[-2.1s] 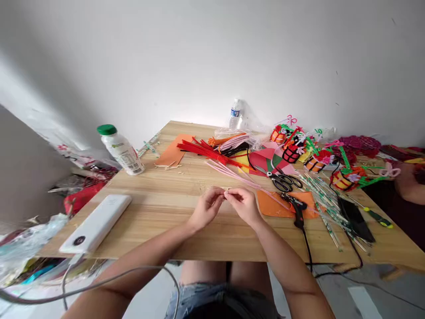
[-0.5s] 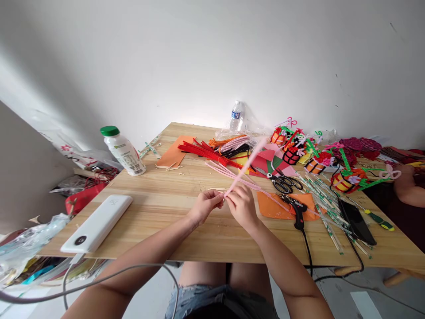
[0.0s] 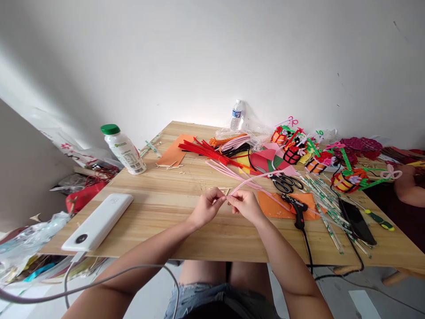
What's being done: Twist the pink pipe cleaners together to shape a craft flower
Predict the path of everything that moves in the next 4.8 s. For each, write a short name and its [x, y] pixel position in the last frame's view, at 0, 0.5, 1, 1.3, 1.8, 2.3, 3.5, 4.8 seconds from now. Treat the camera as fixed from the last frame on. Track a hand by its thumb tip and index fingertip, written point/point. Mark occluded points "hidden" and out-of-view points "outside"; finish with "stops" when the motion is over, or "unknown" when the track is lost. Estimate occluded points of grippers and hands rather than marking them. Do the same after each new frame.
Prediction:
pink pipe cleaner: [256, 177] [249, 164] [249, 172] [239, 176] [253, 174] [231, 170] [230, 166] [233, 165]

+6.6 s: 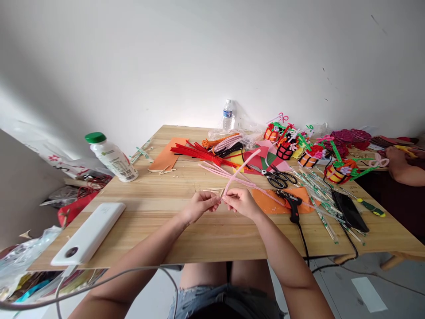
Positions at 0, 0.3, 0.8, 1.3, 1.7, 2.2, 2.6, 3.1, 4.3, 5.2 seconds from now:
pink pipe cleaner: [238, 170] [230, 175] [232, 172] [230, 171] [226, 177] [226, 172] [225, 175] [219, 173] [227, 180] [227, 179]

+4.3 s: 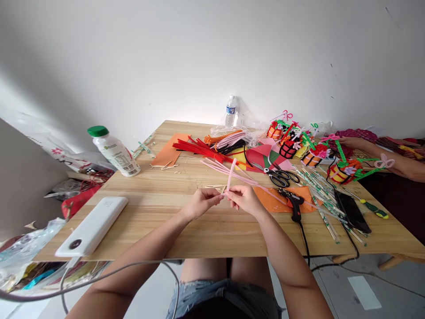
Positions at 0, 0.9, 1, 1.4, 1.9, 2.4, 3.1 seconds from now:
left hand: [225, 197]/[220, 204] [226, 198]/[222, 206] [226, 198]/[221, 207] [225, 200]/[226, 203] [225, 198]/[226, 195] [223, 198]/[225, 201] [225, 200]/[221, 205]

